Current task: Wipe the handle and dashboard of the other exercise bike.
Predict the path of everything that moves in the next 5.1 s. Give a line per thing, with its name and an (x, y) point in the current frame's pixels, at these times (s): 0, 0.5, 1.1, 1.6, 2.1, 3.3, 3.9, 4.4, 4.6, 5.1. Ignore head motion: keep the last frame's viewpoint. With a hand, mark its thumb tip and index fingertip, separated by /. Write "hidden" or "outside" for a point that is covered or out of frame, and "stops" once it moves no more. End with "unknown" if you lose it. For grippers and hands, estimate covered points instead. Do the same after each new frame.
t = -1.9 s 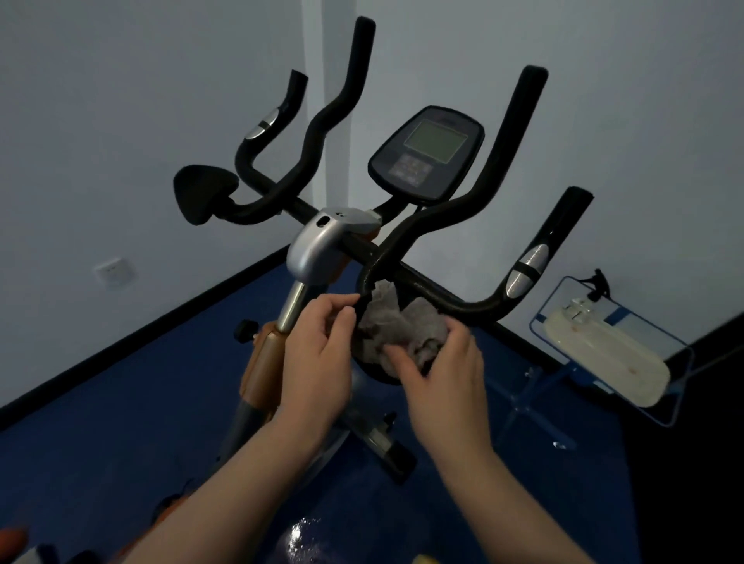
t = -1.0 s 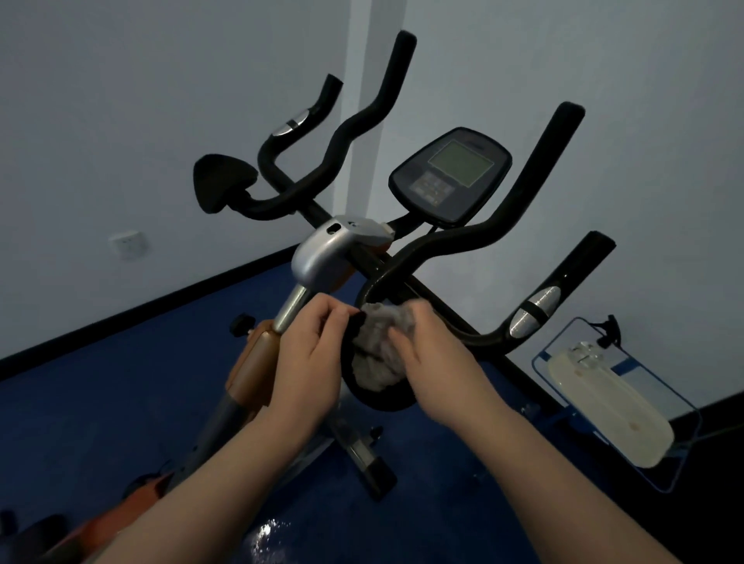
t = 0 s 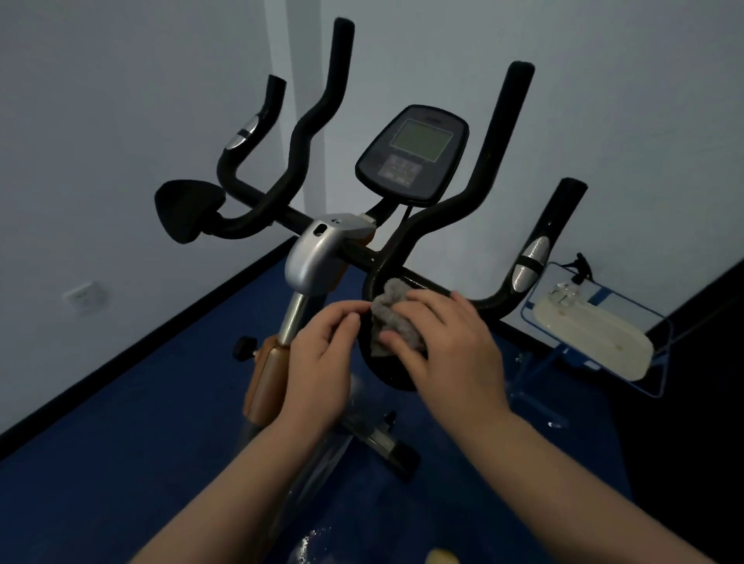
gray rag: (394, 316) (415, 332) (439, 314) (432, 316) (463, 267) (403, 284) (473, 298) (522, 291) (488, 307) (537, 222)
left hand: (352, 315)/(374, 306) (357, 318)/(379, 305) (393, 276)/(413, 283) (391, 277)/(401, 283) (402, 282)/(399, 288) (397, 284)/(395, 295) (455, 260)/(450, 266) (464, 265)/(447, 294) (461, 264)/(451, 292) (467, 258)/(451, 290)
right hand: (384, 335)/(395, 306) (394, 369)/(385, 348) (420, 306)/(424, 290) (434, 301)/(434, 299) (459, 263)/(445, 244) (399, 280)/(403, 281) (471, 318)/(458, 289) (517, 253)/(521, 261) (488, 298)/(492, 299) (547, 246)/(516, 244)

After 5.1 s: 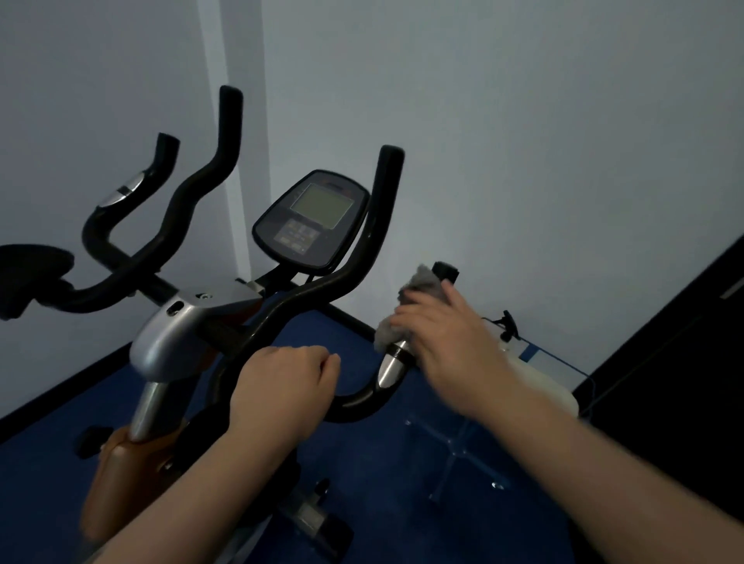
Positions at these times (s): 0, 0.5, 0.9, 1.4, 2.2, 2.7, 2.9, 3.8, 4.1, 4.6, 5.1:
gray rag: (408, 308) (444, 343) (415, 297) (404, 325) (412, 320) (344, 398) (307, 418) (285, 361) (225, 339) (252, 313) (207, 383)
left hand: (334, 347)/(313, 385) (333, 351)/(309, 384) (333, 348)/(309, 381) (336, 350)/(314, 382) (327, 346)/(313, 381) (222, 387)/(232, 379) (219, 386)/(229, 378) (206, 383)/(210, 376) (199, 400)/(185, 398) (189, 402)/(188, 404) (191, 399)/(187, 411)
right hand: (418, 336)/(388, 331) (408, 287)/(426, 292) (454, 252)/(435, 263) (457, 287)/(424, 286) (393, 323)/(387, 299) (314, 402)/(346, 408) (280, 375)/(289, 368) (272, 337)/(275, 320) (215, 352)/(208, 344) (246, 307)/(236, 300) (233, 382)/(212, 384)

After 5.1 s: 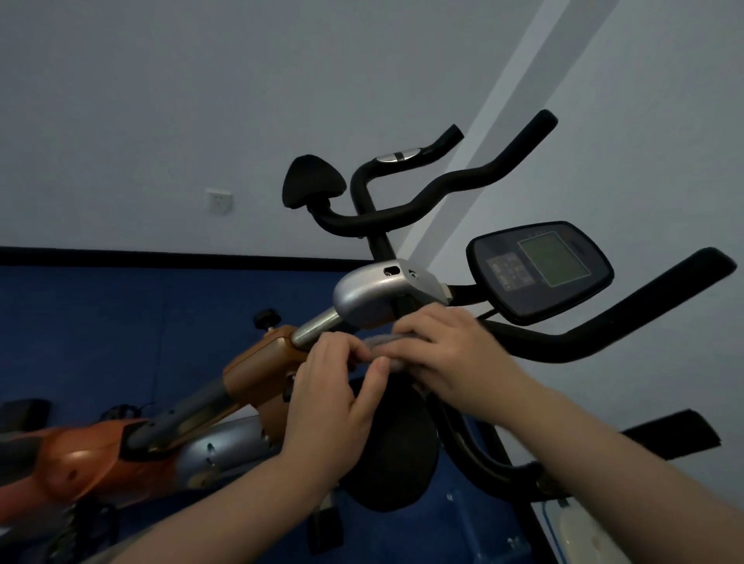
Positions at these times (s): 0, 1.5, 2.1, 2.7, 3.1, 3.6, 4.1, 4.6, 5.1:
gray rag: (387, 349) (517, 325) (596, 315) (606, 317) (715, 279) (725, 297) (724, 269) (643, 255) (586, 308)
left hand: (383, 357)/(372, 363) (468, 316)/(480, 316) (502, 314)/(516, 319) (539, 323)/(545, 334) (555, 327)/(555, 339) (555, 328)/(550, 340) (554, 329)/(554, 340) (556, 328)/(554, 338) (549, 324)/(556, 331)
right hand: (408, 365)/(388, 352) (506, 318)/(522, 318) (601, 314)/(601, 310) (604, 321)/(600, 320) (697, 289)/(736, 277) (737, 289)/(728, 284) (737, 253)/(723, 238) (645, 278)/(643, 257) (595, 295)/(583, 301)

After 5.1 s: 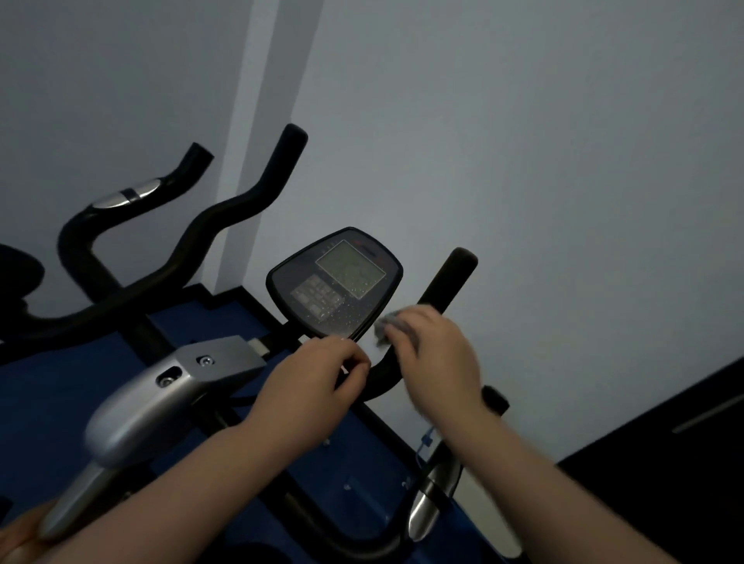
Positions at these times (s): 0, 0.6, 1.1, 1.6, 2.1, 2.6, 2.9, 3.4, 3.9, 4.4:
gray rag: (392, 329) (372, 365) (347, 351) (258, 378) (200, 414) (217, 403) (273, 488) (300, 419) (195, 415) (136, 375)
left hand: (368, 362)/(376, 364) (310, 401)/(326, 381) (221, 470)/(245, 458) (180, 499)/(208, 491) (183, 511)/(212, 495) (187, 506)/(217, 496) (185, 503)/(219, 496) (179, 504)/(209, 493) (181, 503)/(208, 495) (39, 456)/(58, 450)
right hand: (395, 316)/(388, 321) (378, 362)/(366, 351) (345, 365)/(335, 346) (262, 380)/(235, 371) (199, 441)/(196, 405) (230, 406)/(226, 398) (279, 498)/(272, 489) (299, 419)/(295, 417) (188, 413)/(191, 407) (130, 365)/(127, 357)

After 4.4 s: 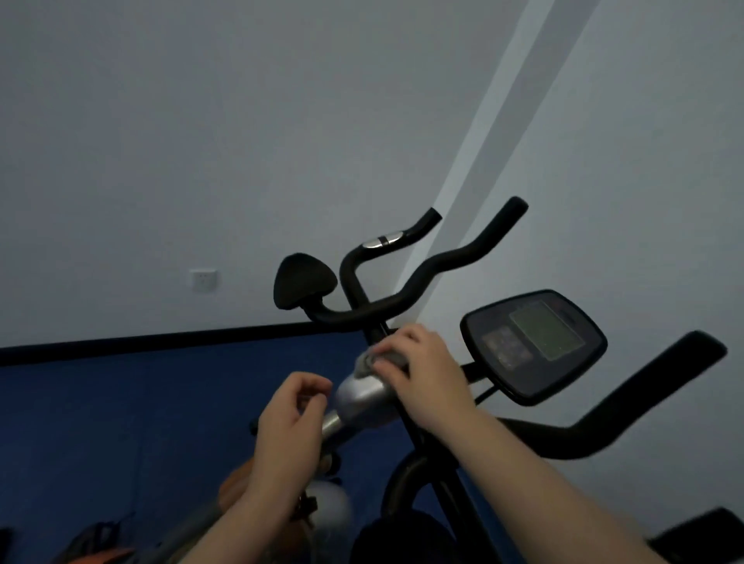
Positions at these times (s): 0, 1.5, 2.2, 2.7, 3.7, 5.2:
gray rag: (379, 362) (414, 360) (494, 323) (532, 316) (528, 322) (532, 349)
left hand: (321, 392)/(334, 392) (387, 349)/(398, 353) (450, 359)/(458, 362) (454, 359)/(457, 365) (451, 362)/(452, 369) (437, 348)/(439, 357)
right hand: (378, 354)/(376, 348) (413, 365)/(409, 349) (498, 313)/(494, 295) (507, 313)/(518, 286) (480, 325)/(499, 295) (495, 359)/(514, 321)

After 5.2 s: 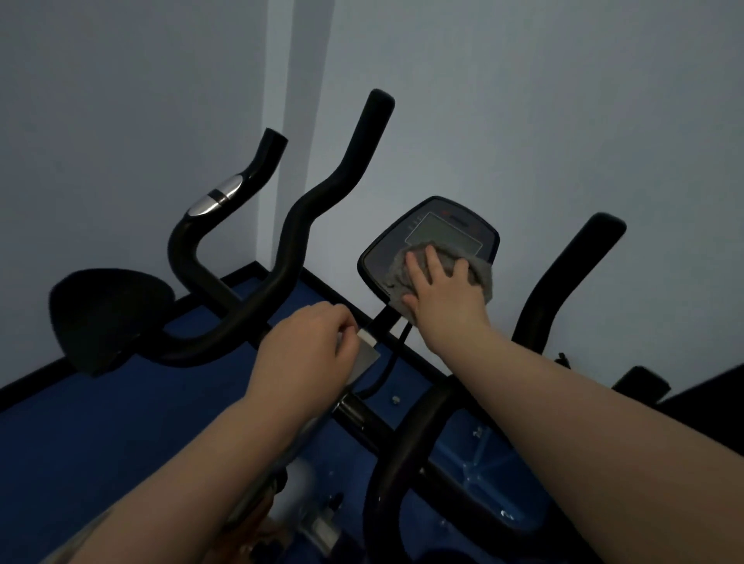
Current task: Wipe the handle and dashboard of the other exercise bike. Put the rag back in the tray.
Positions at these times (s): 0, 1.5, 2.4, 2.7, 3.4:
gray rag: (439, 271) outside (680, 562) (670, 465) (631, 457)
left hand: (350, 323)/(355, 330) outside (604, 499)/(603, 512) (615, 449)/(609, 456) (605, 433)/(599, 438)
right hand: (408, 295)/(413, 245) outside (684, 534)/(686, 547) (676, 451)/(672, 456) (645, 449)/(637, 450)

